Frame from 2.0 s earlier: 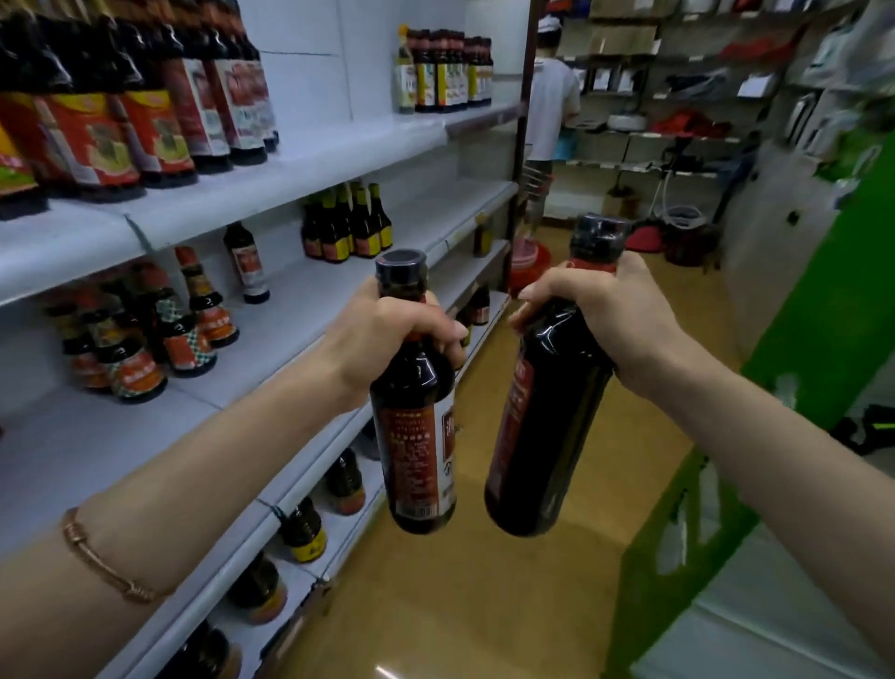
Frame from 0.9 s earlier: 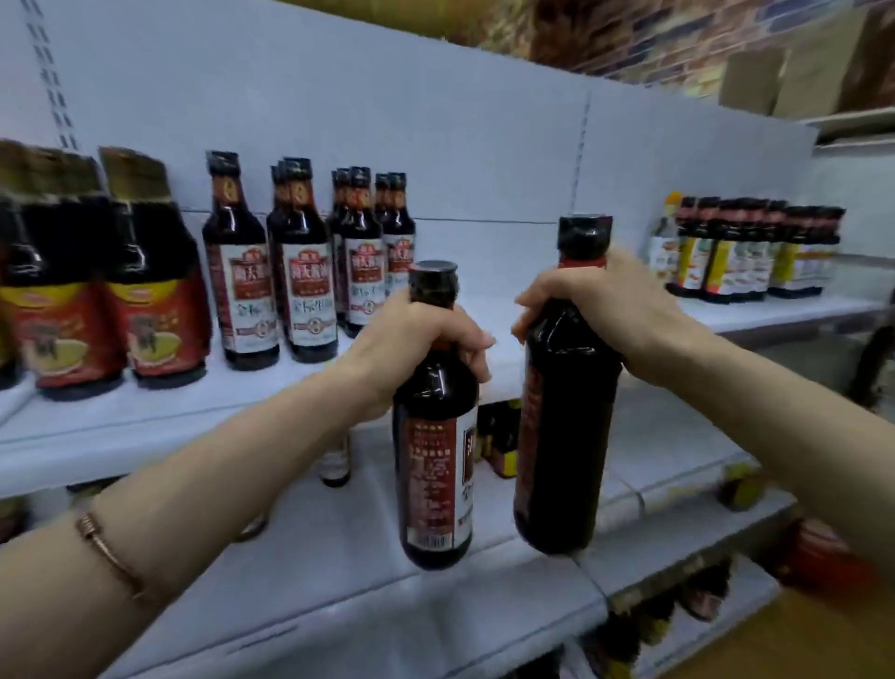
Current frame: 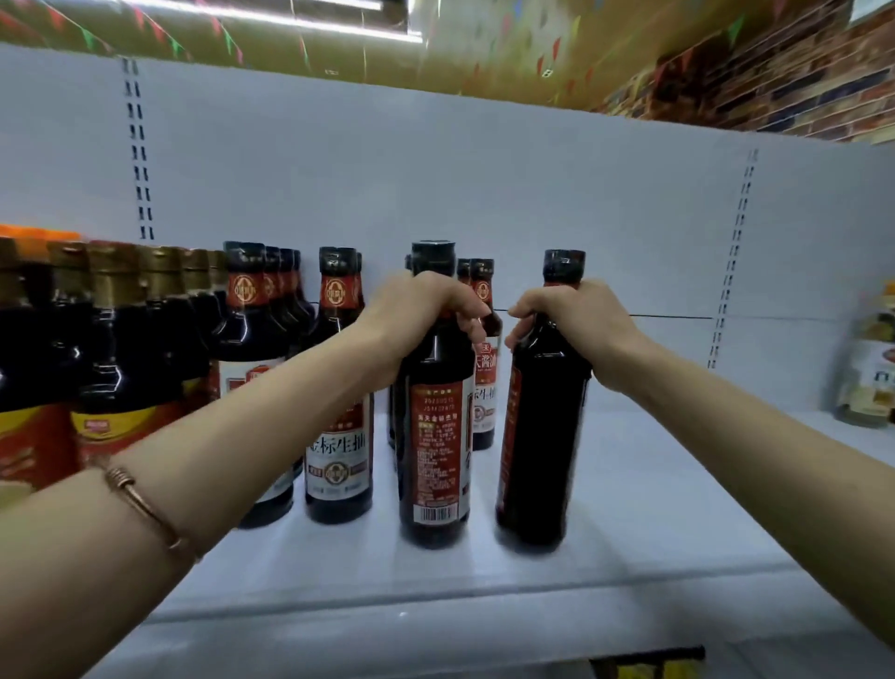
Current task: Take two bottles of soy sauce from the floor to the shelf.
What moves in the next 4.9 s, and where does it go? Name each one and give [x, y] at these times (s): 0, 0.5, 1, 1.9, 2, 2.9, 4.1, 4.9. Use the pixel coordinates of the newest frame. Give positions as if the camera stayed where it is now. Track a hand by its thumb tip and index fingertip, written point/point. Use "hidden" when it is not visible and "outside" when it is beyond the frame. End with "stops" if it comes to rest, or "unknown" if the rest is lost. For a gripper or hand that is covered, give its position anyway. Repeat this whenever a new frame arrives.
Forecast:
black-capped soy sauce bottle with red and white label: [434, 399] [443, 391] [438, 388] [433, 388] [434, 387] [426, 389] [438, 393] [480, 406]
black-capped soy sauce bottle with red and white label: [545, 406] [530, 387] [508, 386] [498, 383] [501, 382] [488, 377] [495, 376] [561, 410]
left hand: [475, 331]/[461, 343] [472, 302]/[456, 299] [472, 290]/[446, 271] [463, 305]/[428, 285] [479, 358]/[405, 295] [461, 404]/[388, 320] [468, 402]/[386, 327] [379, 626]/[369, 583]
right hand: [511, 313]/[509, 329] [512, 285]/[501, 335] [495, 296]/[491, 325] [467, 310]/[475, 316] [476, 300]/[490, 316] [462, 321]/[502, 321] [485, 345]/[518, 322] [403, 554]/[385, 521]

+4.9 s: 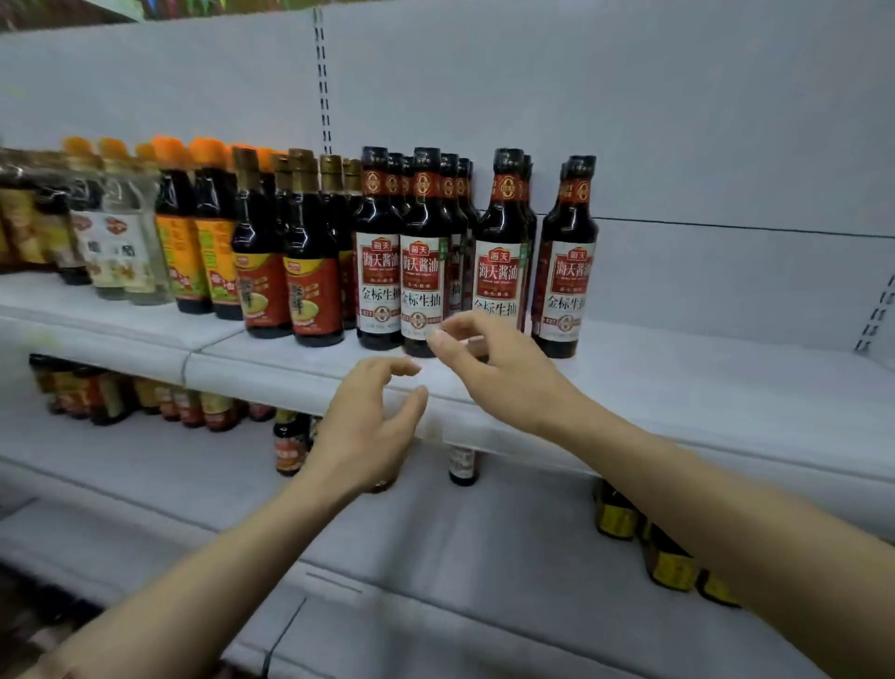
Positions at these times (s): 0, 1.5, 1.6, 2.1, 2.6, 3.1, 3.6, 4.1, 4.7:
left hand: [423, 383]/[423, 362] outside outside outside outside outside outside outside outside
right hand: [429, 326]/[434, 324] outside outside outside outside outside outside outside outside

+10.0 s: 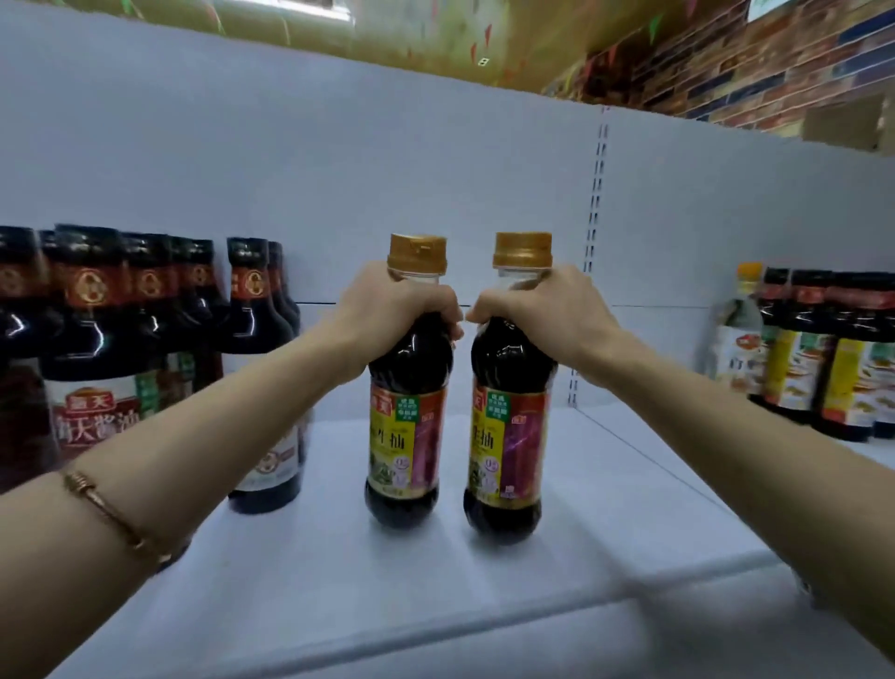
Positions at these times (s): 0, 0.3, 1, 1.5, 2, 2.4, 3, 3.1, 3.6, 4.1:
gold-capped soy sauce bottle with yellow and pink label: [408, 385] [387, 377] [382, 380] [375, 377] [357, 356] [346, 344] [349, 349] [351, 347] [363, 353] hidden
gold-capped soy sauce bottle with yellow and pink label: [510, 392] [482, 381] [481, 368] [473, 375] [475, 374] [477, 373] [478, 371] [480, 372] [419, 387] [369, 375]
left hand: [455, 318]/[451, 322] [418, 315]/[418, 324] [435, 414]/[379, 396] [410, 430]/[363, 398] [381, 399]/[336, 380] [368, 391]/[317, 370] [349, 416]/[303, 376] [361, 430]/[323, 383] [442, 453]/[406, 418] [395, 430]/[347, 413]
right hand: [465, 307]/[493, 317] [448, 314]/[464, 327] [443, 316]/[447, 325] [436, 350]/[460, 339] [442, 355]/[462, 335] [442, 357]/[461, 335] [442, 356]/[458, 337] [449, 356]/[458, 337] [410, 376]/[410, 363] [362, 357]/[364, 342]

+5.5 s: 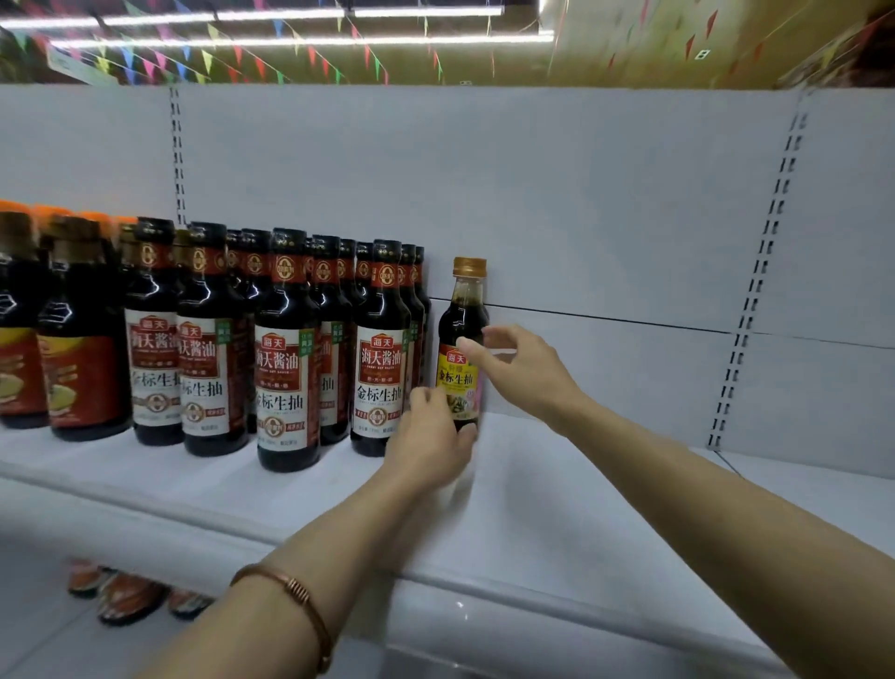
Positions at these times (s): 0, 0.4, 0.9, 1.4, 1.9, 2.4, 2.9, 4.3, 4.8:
gold-capped soy sauce bottle with yellow and pink label: [461, 350] [496, 337] [496, 337] hidden hidden hidden hidden hidden hidden
left hand: [472, 422]/[447, 390] [467, 448]/[432, 414] outside unknown
right hand: [458, 337]/[481, 324] [390, 386]/[401, 353] outside unknown

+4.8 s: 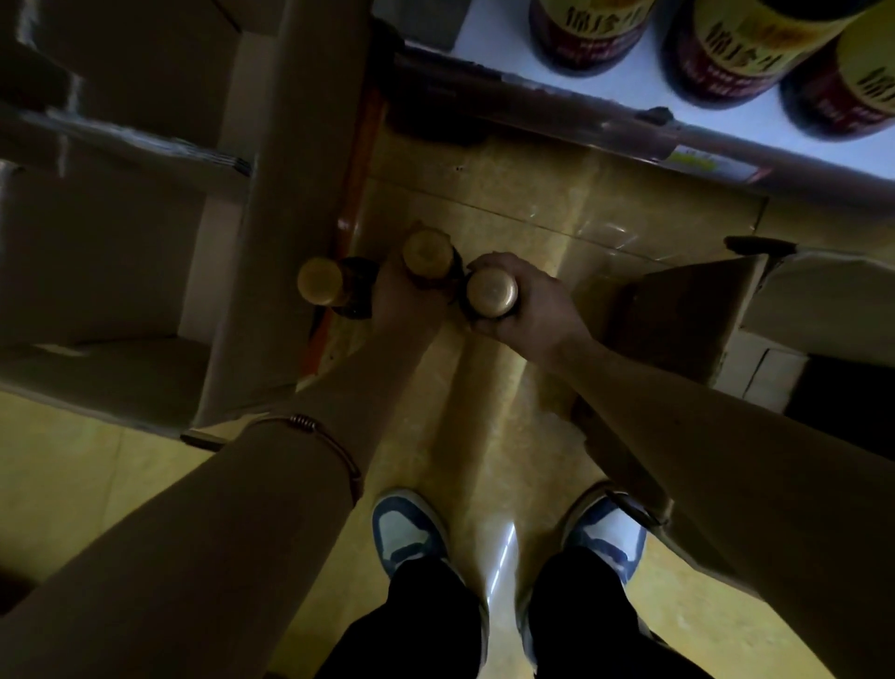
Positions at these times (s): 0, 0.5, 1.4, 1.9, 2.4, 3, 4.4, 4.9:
right hand: [471, 329]/[471, 265] [478, 316]/[490, 262] unknown

